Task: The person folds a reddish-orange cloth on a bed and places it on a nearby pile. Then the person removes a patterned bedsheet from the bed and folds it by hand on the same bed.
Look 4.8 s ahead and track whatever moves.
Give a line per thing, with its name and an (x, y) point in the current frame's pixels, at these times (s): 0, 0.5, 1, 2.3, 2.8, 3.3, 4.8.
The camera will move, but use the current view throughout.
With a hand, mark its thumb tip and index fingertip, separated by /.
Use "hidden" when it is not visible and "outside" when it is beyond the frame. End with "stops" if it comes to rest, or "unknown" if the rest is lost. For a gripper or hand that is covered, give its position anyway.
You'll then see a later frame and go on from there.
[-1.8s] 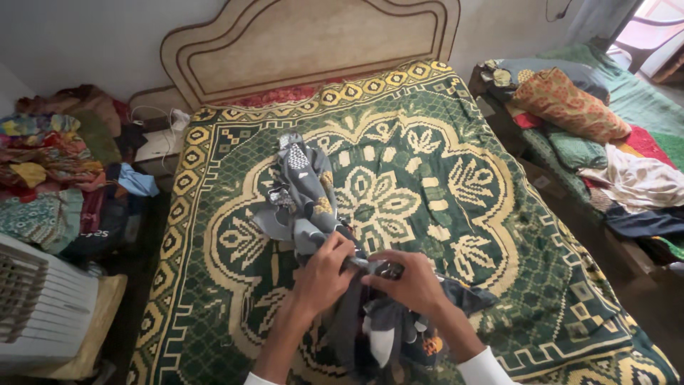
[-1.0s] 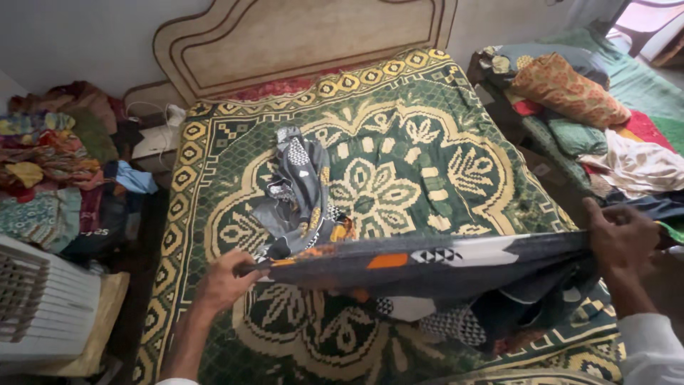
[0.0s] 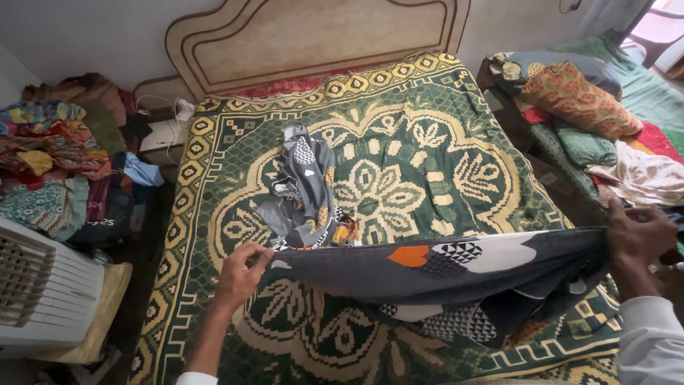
grey heart-patterned bedsheet: (408, 267) (367, 268) (360, 275) (379, 271) (385, 266) (394, 273) (401, 279)
left hand: (271, 252)/(268, 255) (369, 253)/(366, 250) (374, 265)/(371, 259) (363, 253)/(362, 242) (373, 251)/(373, 242) (413, 250)/(413, 233) (429, 250)/(426, 242)
right hand: (615, 208)/(624, 215) (412, 260)/(415, 236) (382, 277)/(383, 262) (453, 249)/(449, 239) (459, 219)/(459, 210) (455, 226)/(454, 216) (458, 245)/(457, 234)

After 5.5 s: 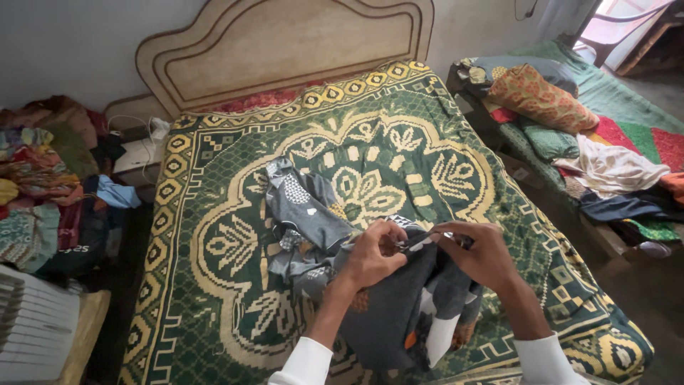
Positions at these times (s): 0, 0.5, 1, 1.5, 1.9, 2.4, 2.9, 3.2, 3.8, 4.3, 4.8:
grey heart-patterned bedsheet: (385, 278) (382, 279) (385, 264) (378, 260) (376, 259) (399, 262) (408, 267) (410, 265) (411, 270) (416, 274) (414, 280)
left hand: (401, 255)/(402, 239) (397, 255)/(378, 251) (352, 235)/(343, 232) (312, 229)/(299, 224) (269, 233)/(256, 231) (285, 253)/(291, 252) (333, 299)/(333, 300) (347, 271)/(347, 261) (391, 262)/(387, 245) (351, 249)/(346, 253) (318, 281)/(308, 280)
right hand: (436, 240)/(433, 230) (432, 234)/(428, 226) (455, 210)/(454, 199) (465, 184)/(468, 174) (481, 177)/(480, 168) (525, 176)/(528, 170) (557, 185)/(556, 180) (549, 196)/(548, 191) (551, 203)/(551, 195) (563, 192)/(566, 192) (547, 200)/(550, 193)

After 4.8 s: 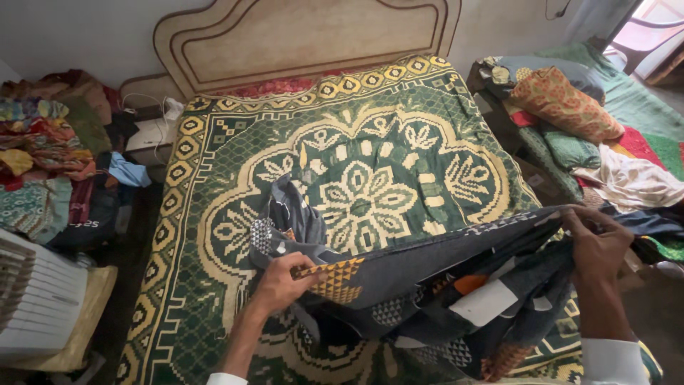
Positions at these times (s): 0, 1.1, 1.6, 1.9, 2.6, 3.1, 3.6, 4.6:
grey heart-patterned bedsheet: (422, 283) (365, 290) (362, 294) (359, 289) (366, 288) (366, 286) (366, 290) (370, 275)
left hand: (325, 276)/(315, 274) (355, 274)/(356, 269) (351, 290)/(354, 278) (340, 287)/(340, 278) (357, 279)/(359, 277) (370, 294)/(367, 279) (334, 260)/(335, 260) (303, 282)/(304, 280)
right hand: (566, 212)/(570, 205) (374, 291)/(368, 254) (376, 289)/(368, 279) (398, 273)/(395, 258) (414, 278)/(410, 268) (416, 280)/(411, 267) (414, 275)/(409, 264) (424, 237)/(425, 224)

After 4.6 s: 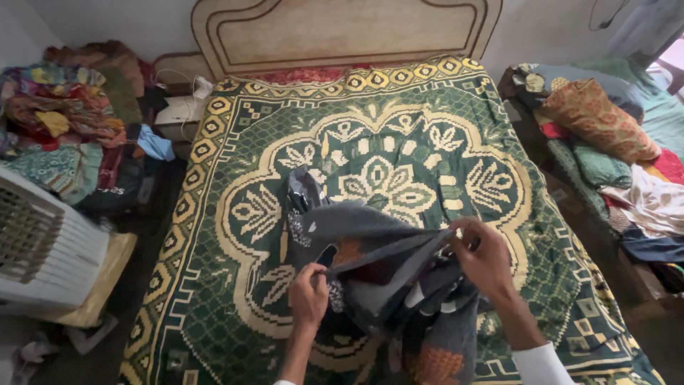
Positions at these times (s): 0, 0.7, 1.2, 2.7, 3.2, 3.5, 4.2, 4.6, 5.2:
grey heart-patterned bedsheet: (390, 273) (402, 271) (403, 272) (407, 270) (409, 265) (410, 257) (412, 260) (417, 259) (422, 271)
left hand: (322, 271)/(322, 270) (367, 271)/(365, 254) (319, 278)/(314, 273) (298, 263)/(296, 254) (326, 272)/(321, 257) (379, 312)/(367, 311) (368, 282)/(364, 271) (355, 299)/(344, 281) (311, 278)/(311, 272)
right hand: (450, 241)/(452, 228) (483, 216)/(484, 205) (491, 207)/(494, 198) (521, 204)/(526, 197) (508, 201)/(514, 193) (510, 186)/(514, 178) (517, 188)/(523, 179) (528, 186)/(534, 178) (545, 194)/(549, 192)

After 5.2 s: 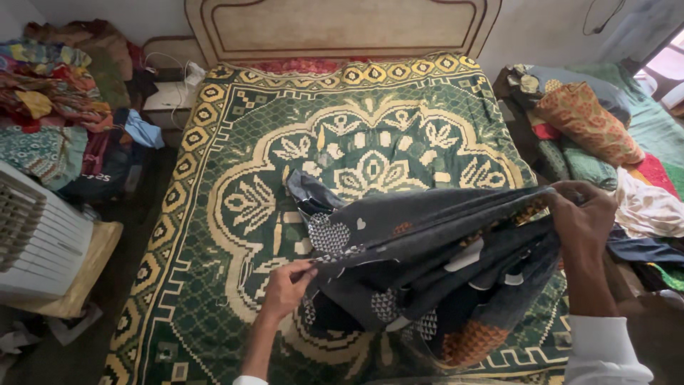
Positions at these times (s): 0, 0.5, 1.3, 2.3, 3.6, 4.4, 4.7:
grey heart-patterned bedsheet: (425, 265) (427, 267) (390, 271) (380, 263) (373, 269) stops
left hand: (314, 272)/(313, 265) (286, 258)/(284, 248) (306, 248)/(296, 244) (362, 256)/(356, 256) (328, 308)/(331, 300) (314, 305)/(316, 295) (281, 313)/(278, 297)
right hand: (549, 191)/(553, 190) (539, 193)/(544, 186) (501, 227)/(497, 223) (375, 265)/(380, 254) (372, 266)/(372, 263) (361, 300)/(366, 305) (366, 300)/(371, 293)

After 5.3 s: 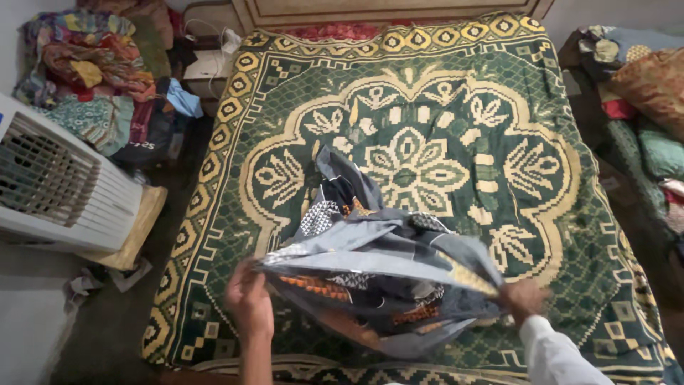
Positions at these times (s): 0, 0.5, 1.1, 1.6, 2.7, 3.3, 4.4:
grey heart-patterned bedsheet: (385, 273) (402, 272) (392, 272) (397, 271) stops
left hand: (261, 273)/(255, 258) (319, 273)/(323, 258) (311, 275)/(312, 257) (318, 276)/(317, 253) (329, 258)/(334, 251) (342, 252)/(335, 238) (345, 245)/(341, 233)
right hand: (500, 290)/(513, 282) (343, 301)/(334, 233) (352, 255)/(348, 247) (348, 266)/(352, 256) (351, 259)/(347, 256) (365, 245)/(360, 244) (358, 247)/(358, 242)

